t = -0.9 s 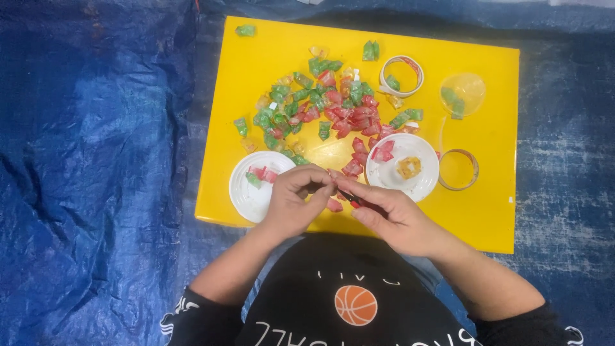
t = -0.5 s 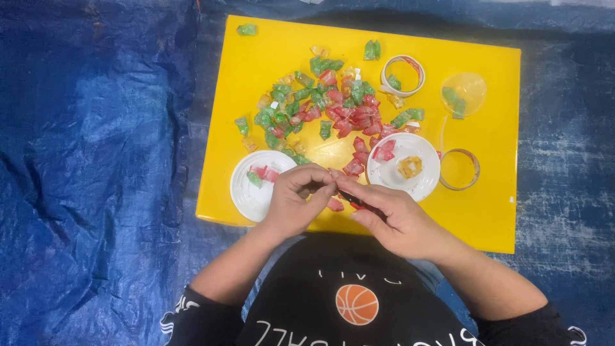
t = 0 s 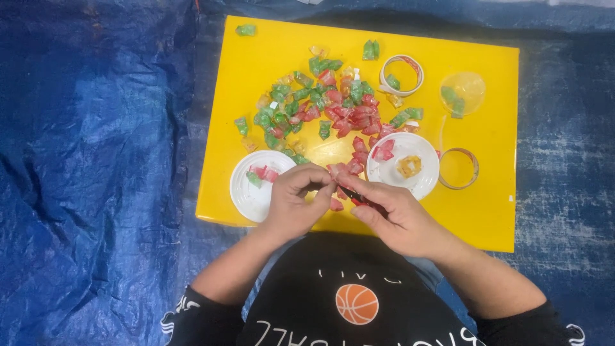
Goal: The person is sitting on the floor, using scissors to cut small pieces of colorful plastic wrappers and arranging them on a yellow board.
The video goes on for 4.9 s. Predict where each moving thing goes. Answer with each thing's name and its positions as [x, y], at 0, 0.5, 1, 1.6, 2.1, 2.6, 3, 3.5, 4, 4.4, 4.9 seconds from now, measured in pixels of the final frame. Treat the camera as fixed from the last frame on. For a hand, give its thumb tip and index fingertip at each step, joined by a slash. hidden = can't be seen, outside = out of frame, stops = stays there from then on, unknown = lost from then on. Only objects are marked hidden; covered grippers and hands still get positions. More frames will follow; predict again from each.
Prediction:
red-handled snip scissors: [357, 199] [359, 199] [360, 197] [360, 197] [357, 201] [358, 203] [371, 207] [389, 186] [382, 193] [390, 177] [380, 185]
red plastic wrapper piece: [336, 172] [333, 170] [334, 171] [335, 172] [334, 173] [335, 176] [338, 182] [362, 182] [351, 178] [360, 179] [352, 168]
left hand: [332, 188]/[332, 188] [334, 187]/[334, 188] [333, 186]/[332, 186] [333, 187]/[331, 185] [331, 188]/[328, 186] [330, 191]/[329, 191] [330, 192]/[329, 192] [346, 197]/[352, 188] [336, 186]/[341, 183] [345, 187]/[350, 182] [340, 177]/[343, 167]
right hand: [360, 212]/[339, 174] [355, 208]/[337, 171] [356, 199]/[334, 172] [363, 202]/[337, 178] [358, 211]/[330, 177] [359, 215]/[333, 183] [367, 220]/[347, 184] [370, 202]/[384, 154] [381, 204]/[380, 160] [361, 188]/[373, 146] [378, 190]/[370, 154]

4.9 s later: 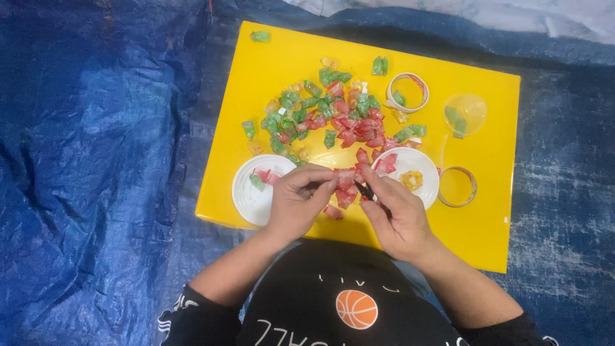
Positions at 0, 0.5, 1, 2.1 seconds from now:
left hand: [334, 186]/[337, 177] [343, 193]/[345, 179] [342, 193]/[346, 182] [344, 192]/[349, 184]
right hand: [369, 201]/[364, 166] [362, 206]/[350, 173] [361, 204]/[349, 177] [365, 211]/[354, 178]

